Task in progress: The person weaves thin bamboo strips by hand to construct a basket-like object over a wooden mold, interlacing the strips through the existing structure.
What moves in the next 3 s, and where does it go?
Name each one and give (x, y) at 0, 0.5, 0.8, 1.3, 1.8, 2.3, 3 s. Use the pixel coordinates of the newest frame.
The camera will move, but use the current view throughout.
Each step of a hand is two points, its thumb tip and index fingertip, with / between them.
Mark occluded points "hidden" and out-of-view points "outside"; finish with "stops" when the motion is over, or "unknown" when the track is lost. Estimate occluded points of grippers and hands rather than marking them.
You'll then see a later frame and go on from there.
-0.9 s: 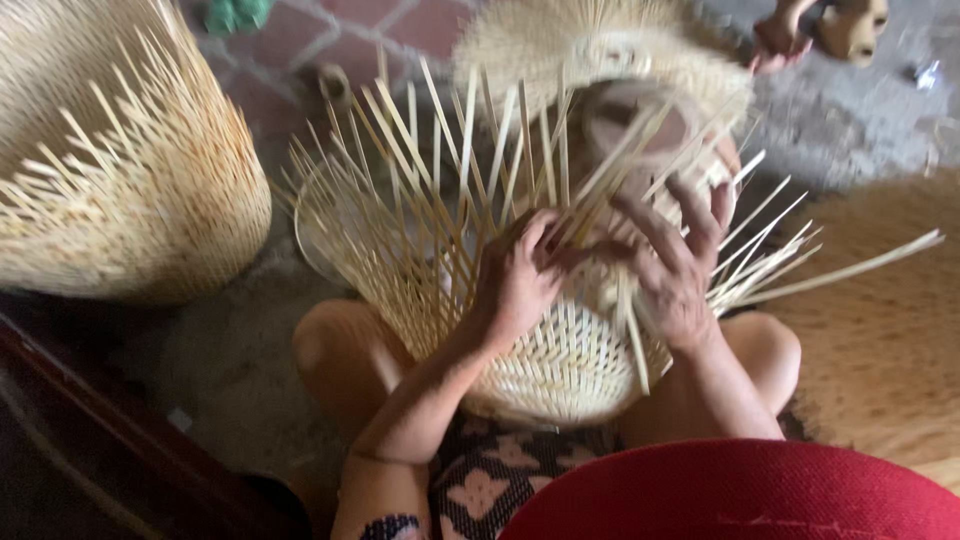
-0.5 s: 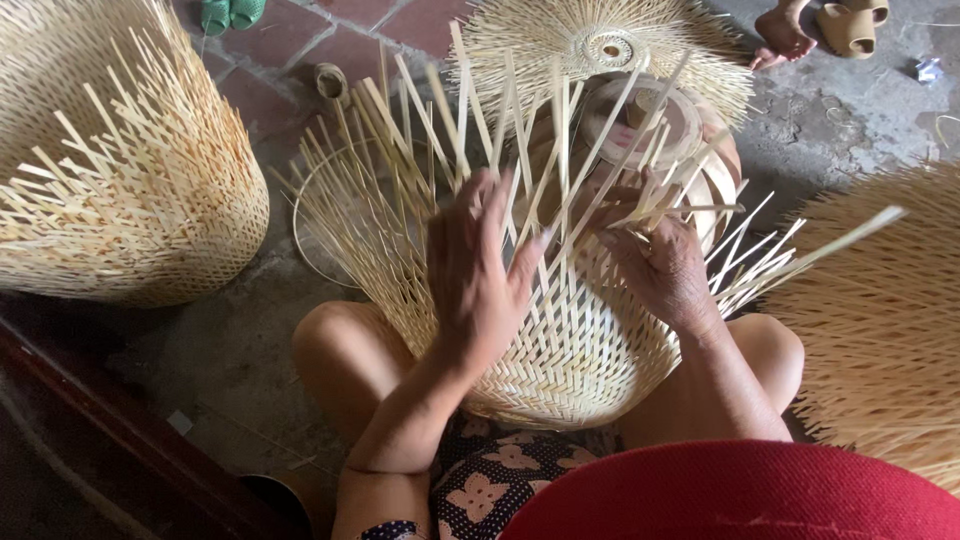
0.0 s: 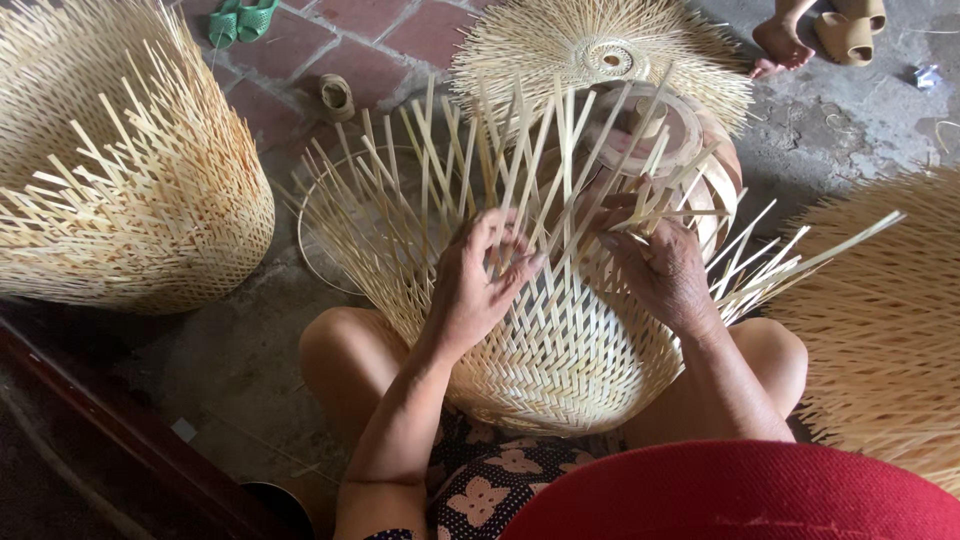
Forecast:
left hand: (535, 254)/(516, 235) (549, 264)/(536, 231) (561, 268)/(549, 243) (573, 270)/(549, 255) (580, 272)/(571, 266) (566, 264)/(553, 231) (558, 261)/(544, 241)
right hand: (609, 238)/(603, 227) (609, 239)/(603, 226) (611, 237)/(611, 218) (608, 238)/(613, 222) (637, 219)/(617, 201) (602, 243)/(615, 220) (575, 246)/(579, 199)

